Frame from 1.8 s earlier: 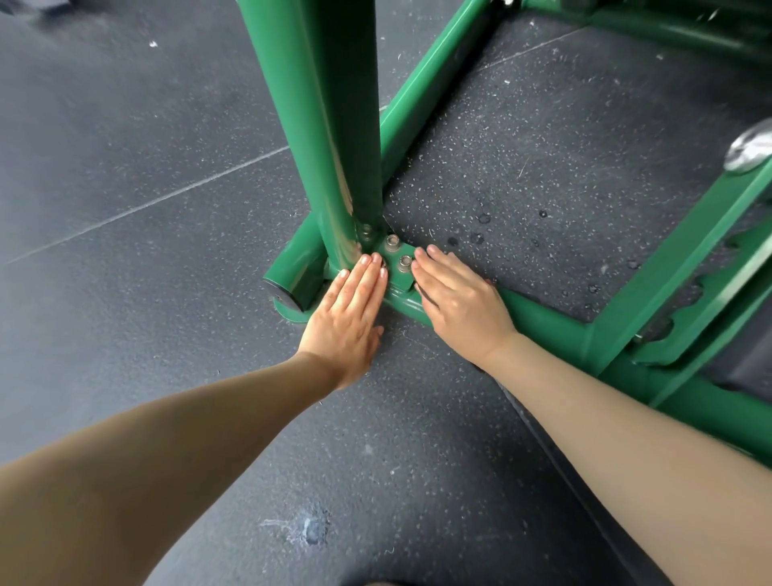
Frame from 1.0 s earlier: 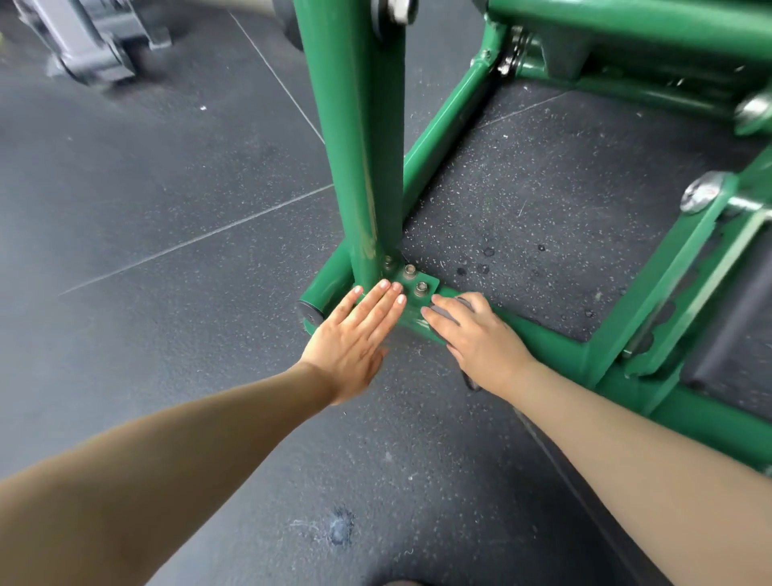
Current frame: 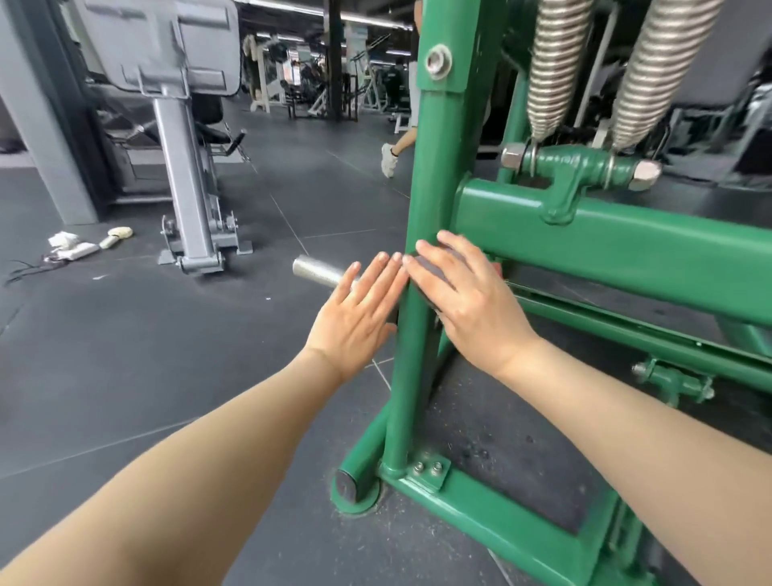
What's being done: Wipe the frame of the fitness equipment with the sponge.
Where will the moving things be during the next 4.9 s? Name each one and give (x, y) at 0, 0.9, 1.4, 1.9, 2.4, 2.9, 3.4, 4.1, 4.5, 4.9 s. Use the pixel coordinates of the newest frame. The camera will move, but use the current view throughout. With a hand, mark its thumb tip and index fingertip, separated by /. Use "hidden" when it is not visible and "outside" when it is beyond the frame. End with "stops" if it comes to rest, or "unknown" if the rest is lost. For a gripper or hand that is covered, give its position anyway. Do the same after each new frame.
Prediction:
dark grey sponge cloth: (455, 404) (439, 340) (437, 335) (450, 310) (437, 339) (454, 299) (459, 238) outside hidden hidden
left hand: (396, 326)/(397, 263) (402, 368)/(399, 281) (405, 369)/(401, 282) (406, 370)/(402, 284) (406, 369)/(402, 284) (392, 326)/(386, 246) (412, 264)/(409, 174) outside unknown
right hand: (447, 284)/(419, 254) (446, 344)/(416, 322) (439, 320)/(416, 307) (442, 286)/(426, 271) (431, 318)/(417, 308) (432, 262)/(415, 254) (456, 203)/(431, 172) outside unknown

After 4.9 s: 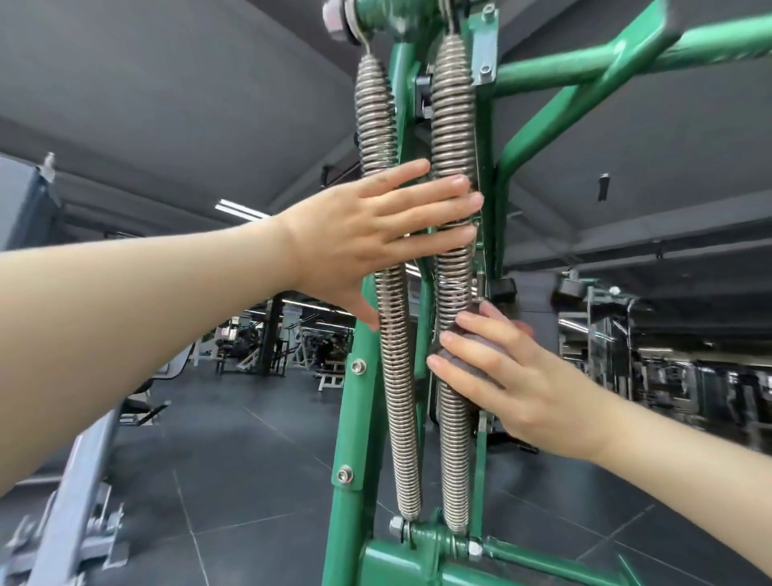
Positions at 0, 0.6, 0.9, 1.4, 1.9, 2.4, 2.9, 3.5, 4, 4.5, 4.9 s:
dark grey sponge cloth: (468, 362) (469, 298) (470, 327) (475, 276) (374, 362) (390, 364) (406, 356) (392, 345) (397, 322) (400, 308) (404, 354)
left hand: (384, 317)/(465, 207) (386, 313)/(459, 192) (386, 314)/(462, 190) (374, 278)/(471, 158) (381, 238)/(474, 155) (395, 173)/(474, 162) (393, 185)/(475, 164) (383, 187)/(470, 169) (396, 189)/(472, 170) (395, 221)/(463, 194) (390, 216)/(464, 190)
right hand: (475, 359)/(441, 341) (478, 297)/(452, 262) (486, 322)/(448, 302) (491, 269)/(457, 239) (396, 360)/(377, 344) (399, 363)/(386, 355) (396, 335)/(398, 336) (390, 339)/(387, 335) (398, 335)/(392, 317) (389, 309)/(391, 297) (385, 366)/(413, 356)

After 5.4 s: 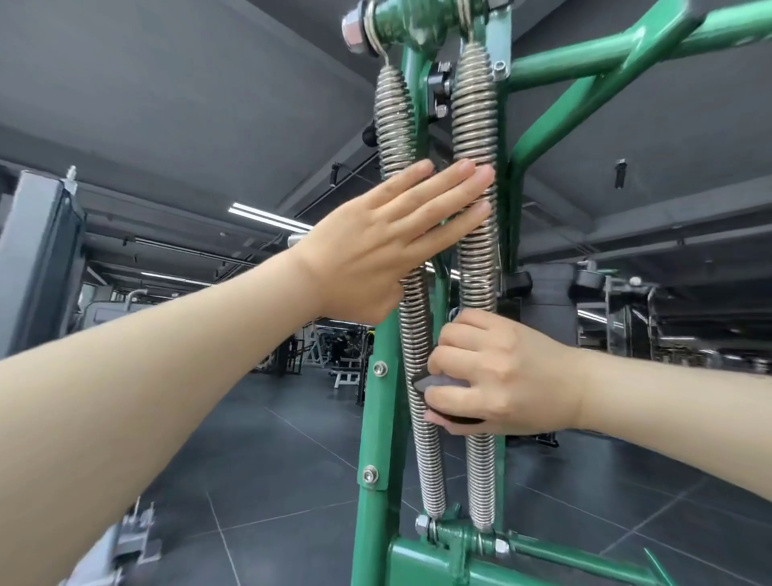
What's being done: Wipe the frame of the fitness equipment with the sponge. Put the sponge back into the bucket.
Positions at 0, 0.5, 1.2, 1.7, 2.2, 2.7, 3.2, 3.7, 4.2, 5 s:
dark grey sponge cloth: (446, 394) (670, 399) hidden hidden outside outside outside outside outside outside
left hand: (391, 260)/(482, 187) (601, 364)/(612, 294) outside outside outside outside outside outside outside (459, 53)/outside
right hand: (424, 398)/(451, 384) (638, 383)/(643, 364) outside outside outside outside outside outside outside (445, 2)/outside

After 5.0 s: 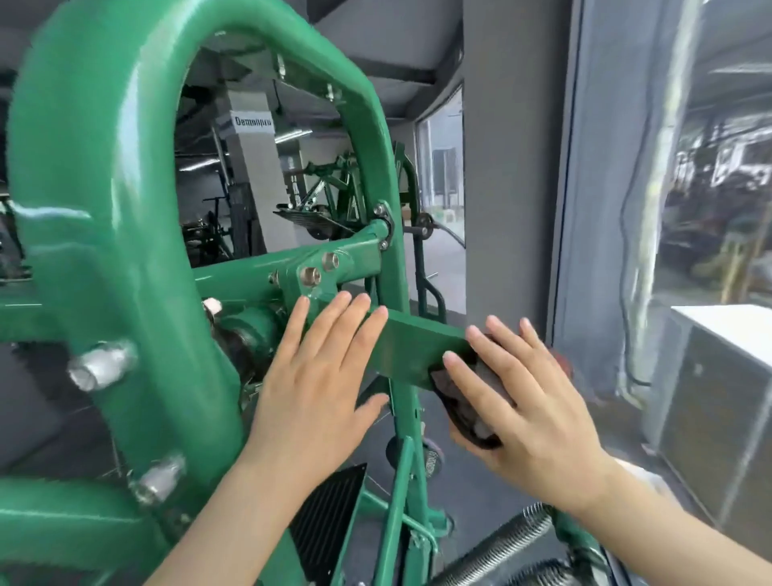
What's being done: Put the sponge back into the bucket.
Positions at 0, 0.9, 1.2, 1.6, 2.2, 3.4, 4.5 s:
dark grey sponge cloth: (466, 400) (479, 403) (425, 368) (444, 363) (507, 401) (549, 435) (576, 478)
left hand: (383, 396)/(369, 303) (393, 405)/(368, 305) (396, 403)/(409, 315) (434, 410)/(415, 320) (455, 435)/(444, 330) (476, 473)/(445, 328) (525, 499)/(488, 350)
right hand: (449, 400)/(457, 344) (460, 397)/(492, 340) (405, 374)/(437, 308) (432, 371)/(461, 315) (490, 397)/(528, 354) (525, 437)/(574, 382) (543, 483)/(594, 420)

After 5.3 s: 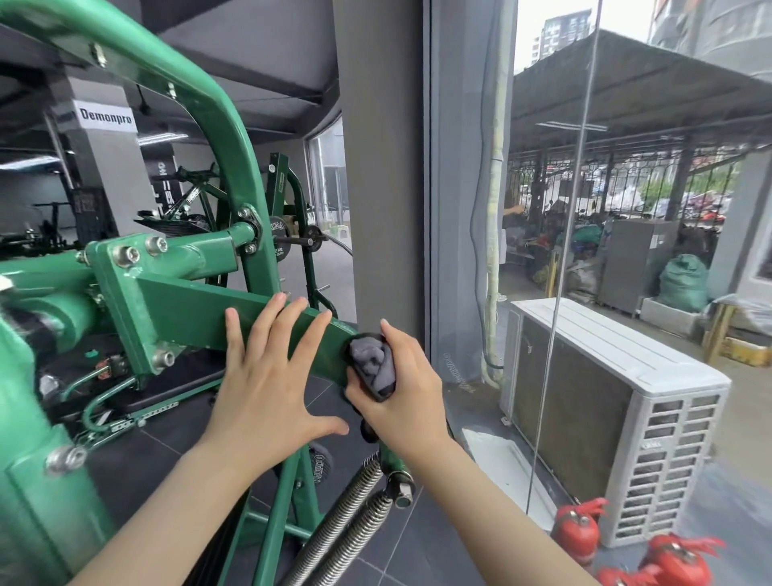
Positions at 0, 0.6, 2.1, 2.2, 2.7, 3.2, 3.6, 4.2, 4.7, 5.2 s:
dark grey sponge cloth: (373, 365) (381, 408) outside outside outside outside (37, 575) outside outside (240, 503)
left hand: (349, 440)/(316, 319) (293, 485)/(273, 356) outside outside outside outside outside outside outside outside/(99, 467)
right hand: (350, 378)/(381, 327) (361, 421)/(390, 357) outside outside outside outside (58, 573)/(29, 541) outside outside/(8, 449) (231, 525)/(267, 487)

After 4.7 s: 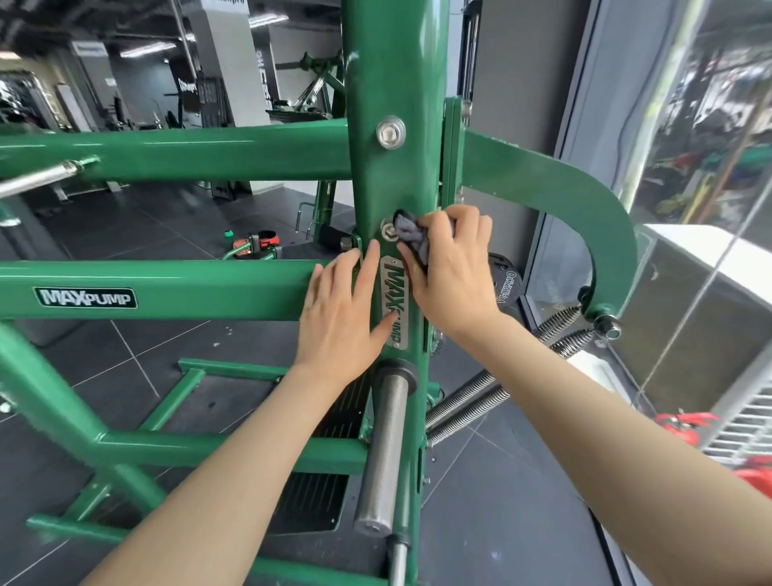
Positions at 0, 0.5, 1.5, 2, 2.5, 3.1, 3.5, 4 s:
dark grey sponge cloth: (413, 236) (580, 278) hidden hidden hidden hidden hidden hidden
left hand: (391, 312)/(365, 242) (542, 311)/(533, 232) unknown
right hand: (410, 241)/(428, 229) (575, 289)/(598, 272) unknown

